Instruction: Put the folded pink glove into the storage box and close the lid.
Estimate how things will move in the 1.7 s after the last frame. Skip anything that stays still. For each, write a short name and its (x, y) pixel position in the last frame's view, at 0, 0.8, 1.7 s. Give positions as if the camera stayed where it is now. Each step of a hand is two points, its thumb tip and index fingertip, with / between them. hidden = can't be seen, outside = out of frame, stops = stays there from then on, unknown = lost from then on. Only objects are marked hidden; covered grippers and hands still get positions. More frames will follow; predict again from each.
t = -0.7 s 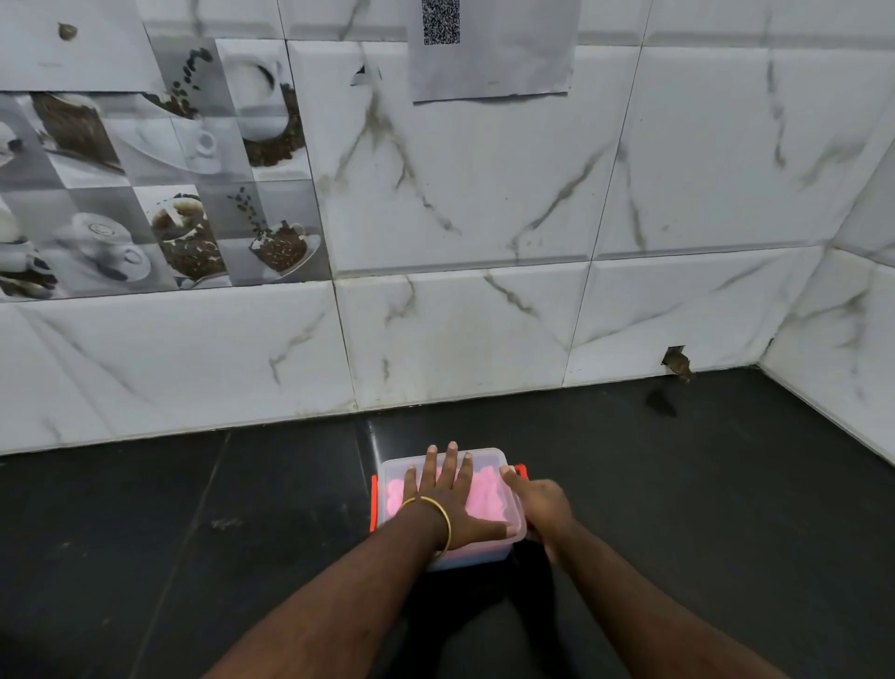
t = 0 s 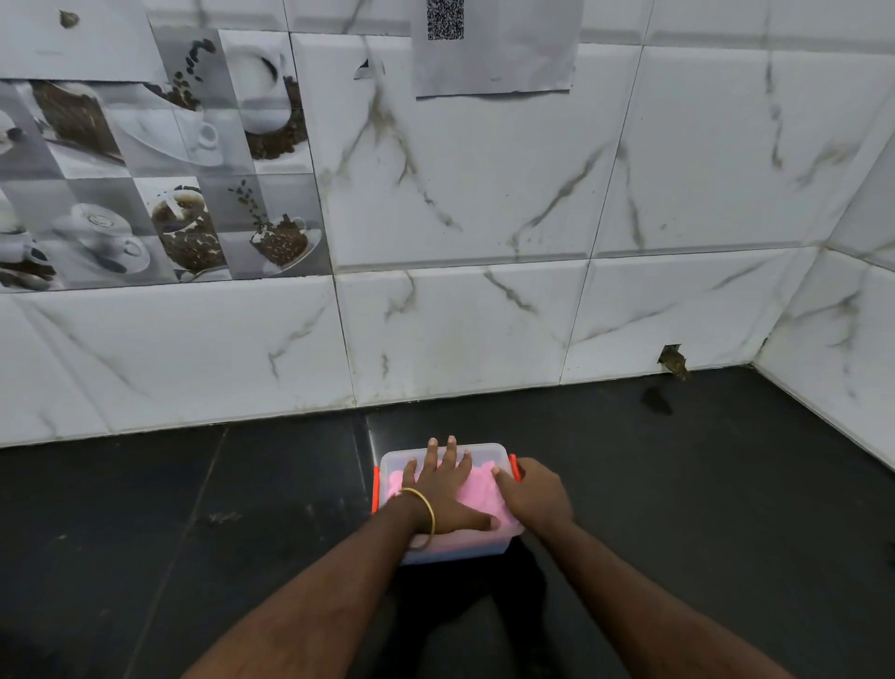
clear lidded storage box with red latches: (446, 501) (429, 456) (416, 408)
left hand: (495, 518)/(464, 448) (375, 449)/(365, 458) (372, 399)/(359, 411)
right hand: (497, 466)/(508, 476) (480, 430)/(489, 436) (461, 386)/(468, 378)

